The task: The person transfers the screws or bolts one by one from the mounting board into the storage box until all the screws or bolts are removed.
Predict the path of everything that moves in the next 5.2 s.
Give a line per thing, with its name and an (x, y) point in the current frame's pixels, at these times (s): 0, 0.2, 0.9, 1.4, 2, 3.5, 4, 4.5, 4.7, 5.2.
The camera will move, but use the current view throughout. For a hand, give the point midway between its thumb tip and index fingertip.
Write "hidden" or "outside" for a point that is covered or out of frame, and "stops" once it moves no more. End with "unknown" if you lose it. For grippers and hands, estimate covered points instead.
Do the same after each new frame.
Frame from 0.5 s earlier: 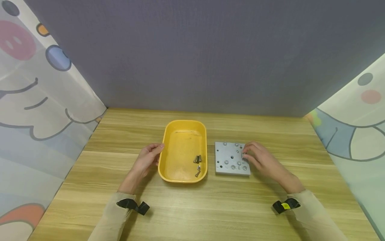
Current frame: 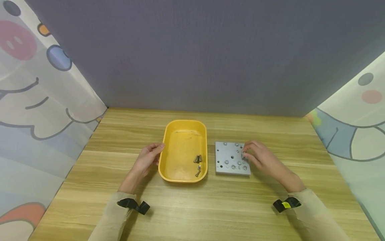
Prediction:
silver hex bolt: (243, 155) (243, 153) (235, 151) (230, 149) (225, 147) (208, 144) (205, 145) (201, 146) (198, 149) hidden
right hand: (246, 156) (246, 155) (238, 153) (232, 152) (226, 149) (206, 146) (203, 147) (199, 149) (198, 151) (193, 152)

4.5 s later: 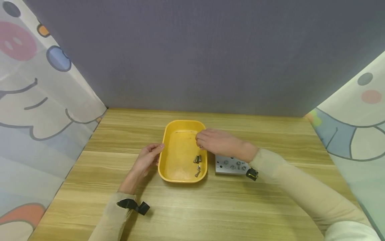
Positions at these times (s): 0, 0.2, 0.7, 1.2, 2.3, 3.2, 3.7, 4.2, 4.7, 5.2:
silver hex bolt: (200, 147) (198, 149) hidden hidden hidden (192, 161) stops
right hand: (199, 149) (197, 151) (193, 152) (189, 156) (188, 162) (204, 160) (220, 157) (236, 154) (243, 153) (243, 154)

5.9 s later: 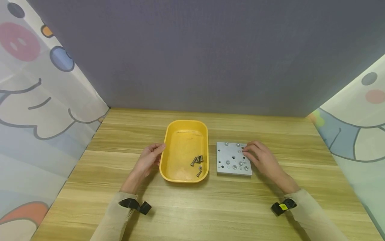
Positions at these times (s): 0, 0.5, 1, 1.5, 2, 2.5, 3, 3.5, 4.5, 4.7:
silver hex bolt: (246, 168) (246, 168) (246, 168) (246, 168) (245, 167) (245, 167) (245, 164) (238, 158) (225, 150) (221, 149)
right hand: (246, 155) (245, 155) (249, 152) (248, 163) (248, 170) (247, 172) (248, 167) (240, 162) (224, 154) (220, 152)

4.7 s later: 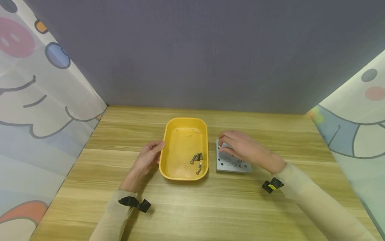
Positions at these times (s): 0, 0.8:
silver hex bolt: (221, 147) (208, 143)
right hand: (220, 150) (206, 147)

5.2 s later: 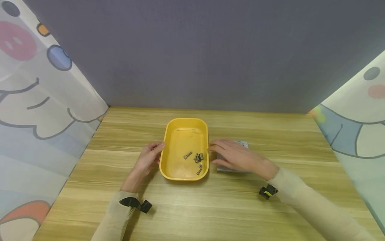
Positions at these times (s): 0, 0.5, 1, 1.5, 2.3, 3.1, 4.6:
right hand: (211, 158) (219, 163) (223, 165) (225, 166) (231, 166) (236, 170) (236, 166)

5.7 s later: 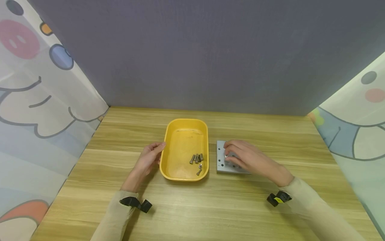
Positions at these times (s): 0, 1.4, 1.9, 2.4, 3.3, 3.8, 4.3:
silver hex bolt: (226, 157) (215, 149) (211, 148) (206, 147) (197, 151) hidden hidden
right hand: (227, 160) (214, 152) (209, 150) (205, 150) (198, 152) (197, 155) (196, 157)

